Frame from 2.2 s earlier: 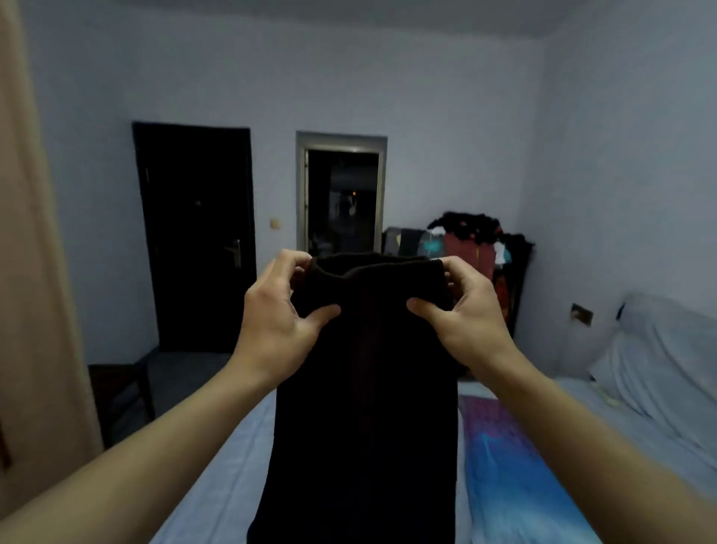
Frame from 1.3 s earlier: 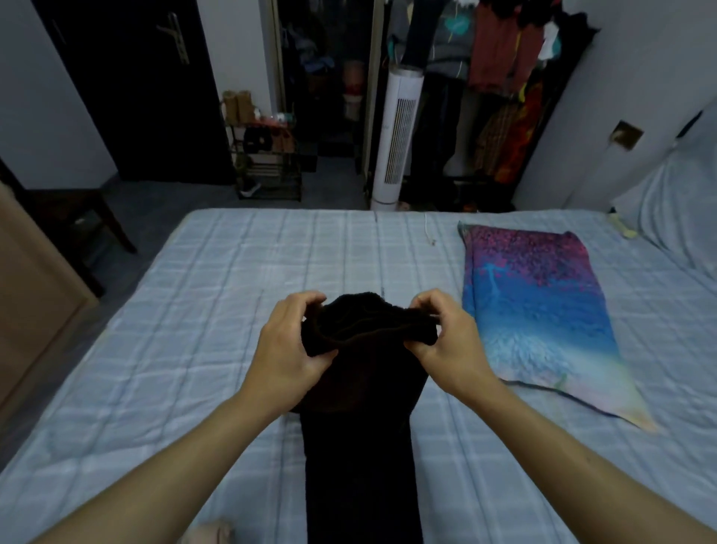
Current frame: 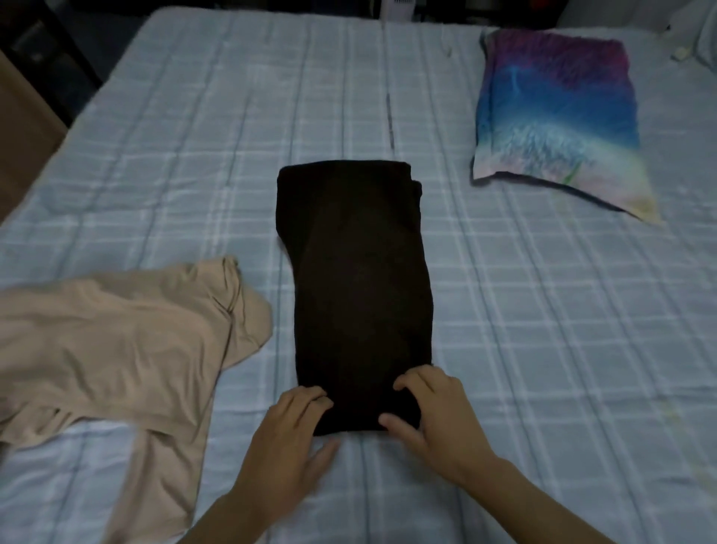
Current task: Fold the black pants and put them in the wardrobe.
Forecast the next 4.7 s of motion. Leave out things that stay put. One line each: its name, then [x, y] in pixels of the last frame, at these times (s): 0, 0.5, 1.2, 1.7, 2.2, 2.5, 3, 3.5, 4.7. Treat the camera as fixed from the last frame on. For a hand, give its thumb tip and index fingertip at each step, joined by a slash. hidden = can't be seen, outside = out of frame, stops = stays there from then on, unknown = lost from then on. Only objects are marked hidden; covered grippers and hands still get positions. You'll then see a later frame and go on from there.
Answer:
black pants: [356, 294] [357, 292] [357, 292] [357, 292] [357, 292] [357, 292] [356, 278] [356, 279] [358, 313]
left hand: [339, 437]/[334, 406] [339, 295]/[329, 268] [355, 252]/[348, 219] [346, 319]/[343, 288] [345, 461]/[358, 377] [346, 434]/[355, 359] [348, 420]/[357, 359] [330, 406]/[343, 357] [297, 367]/[280, 309]
right hand: [380, 419]/[392, 390] [353, 283]/[365, 254] [356, 248]/[364, 223] [361, 301]/[363, 269] [401, 451]/[386, 371] [399, 424]/[384, 358] [404, 405]/[386, 348] [398, 392]/[388, 345] [415, 357]/[426, 296]

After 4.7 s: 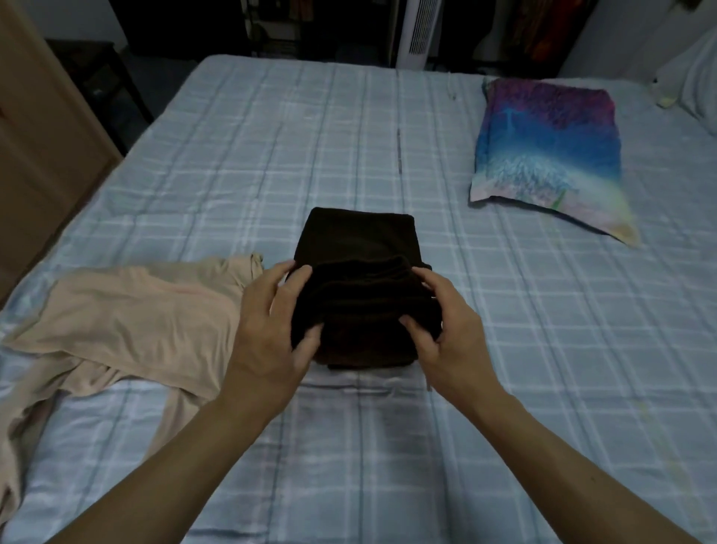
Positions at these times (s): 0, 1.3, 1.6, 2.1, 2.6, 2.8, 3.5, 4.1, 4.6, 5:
black pants: [362, 289] [360, 278] [360, 278] [363, 275] [361, 281] [361, 283] [364, 283] [361, 283] [334, 278] [85, 490]
left hand: [313, 319]/[304, 270] [355, 247]/[356, 223] [340, 256]/[328, 223] [343, 271]/[319, 234] [346, 294]/[320, 246] [349, 294]/[319, 246] [365, 315]/[330, 257] [357, 314]/[331, 263] [328, 335]/[269, 242] unknown
right hand: [403, 317]/[414, 270] [371, 249]/[375, 232] [387, 245]/[384, 227] [388, 266]/[410, 247] [381, 284]/[407, 260] [381, 289]/[411, 259] [382, 304]/[407, 271] [374, 306]/[399, 262] [355, 316]/[404, 228] outside/[324, 260]

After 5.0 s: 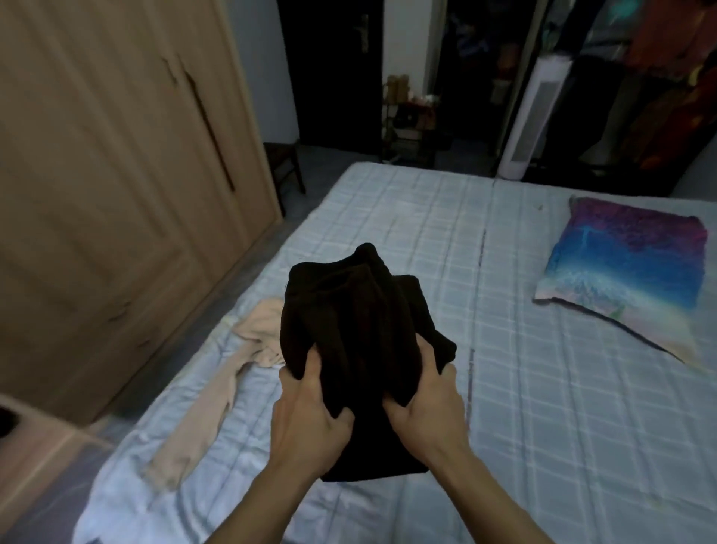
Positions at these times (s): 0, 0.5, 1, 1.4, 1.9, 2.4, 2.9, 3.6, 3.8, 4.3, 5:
black pants: [363, 359] [98, 473] outside outside outside outside outside outside stops
left hand: [353, 400]/[318, 331] outside outside outside outside outside outside outside outside outside outside
right hand: [377, 385]/[413, 328] [93, 538]/[132, 416] outside outside outside outside outside outside outside outside outside

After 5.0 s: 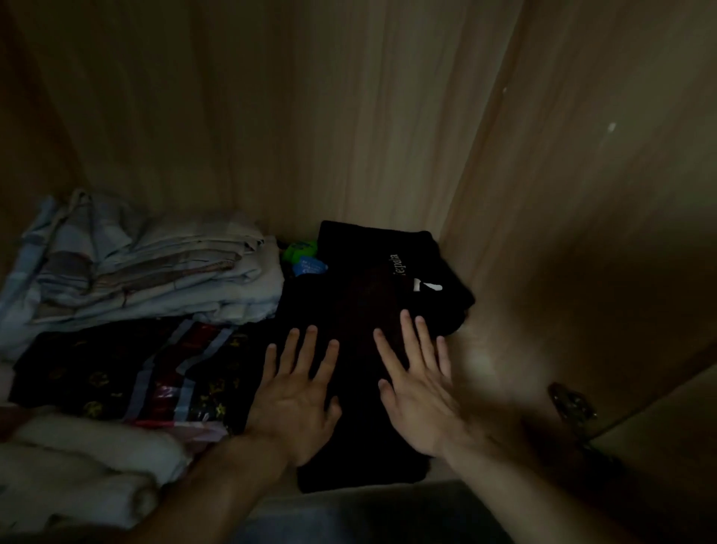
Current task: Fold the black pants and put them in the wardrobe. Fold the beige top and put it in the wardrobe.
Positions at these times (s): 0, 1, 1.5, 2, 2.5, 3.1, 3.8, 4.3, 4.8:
left hand: [336, 402]/[329, 351] [376, 103]/[292, 77] unknown

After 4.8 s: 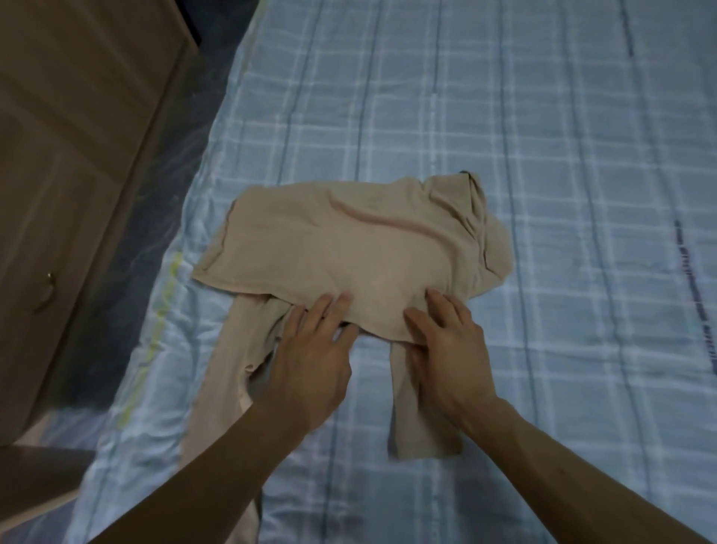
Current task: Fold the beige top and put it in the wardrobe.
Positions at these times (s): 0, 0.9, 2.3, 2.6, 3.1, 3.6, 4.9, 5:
beige long-sleeved top: [358, 260] [368, 276] hidden hidden hidden hidden [567, 262] [545, 246]
left hand: [336, 357]/[349, 331] [343, 360]/[352, 309] unknown
right hand: [419, 349]/[413, 319] [475, 354]/[446, 338] unknown

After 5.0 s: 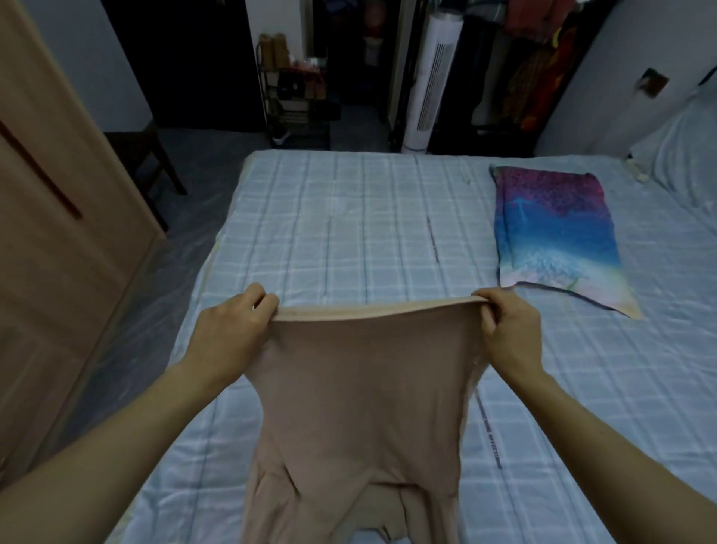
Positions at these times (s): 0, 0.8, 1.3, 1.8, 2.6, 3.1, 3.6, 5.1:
beige long-sleeved top: [361, 415] [352, 394] [353, 419] [353, 419] [350, 413] [362, 418] [399, 422] [526, 297]
left hand: [249, 329]/[258, 320] [289, 319]/[297, 303] [278, 397]/[283, 382] outside/[318, 543] outside/[331, 533] [294, 535]/[321, 512] [317, 391]/[356, 369] unknown
right hand: [488, 306]/[476, 295] [424, 300]/[427, 283] [429, 361]/[430, 343] [424, 507]/[420, 485] [405, 534]/[394, 524] [436, 511]/[422, 495] [698, 389]/[667, 354] unknown

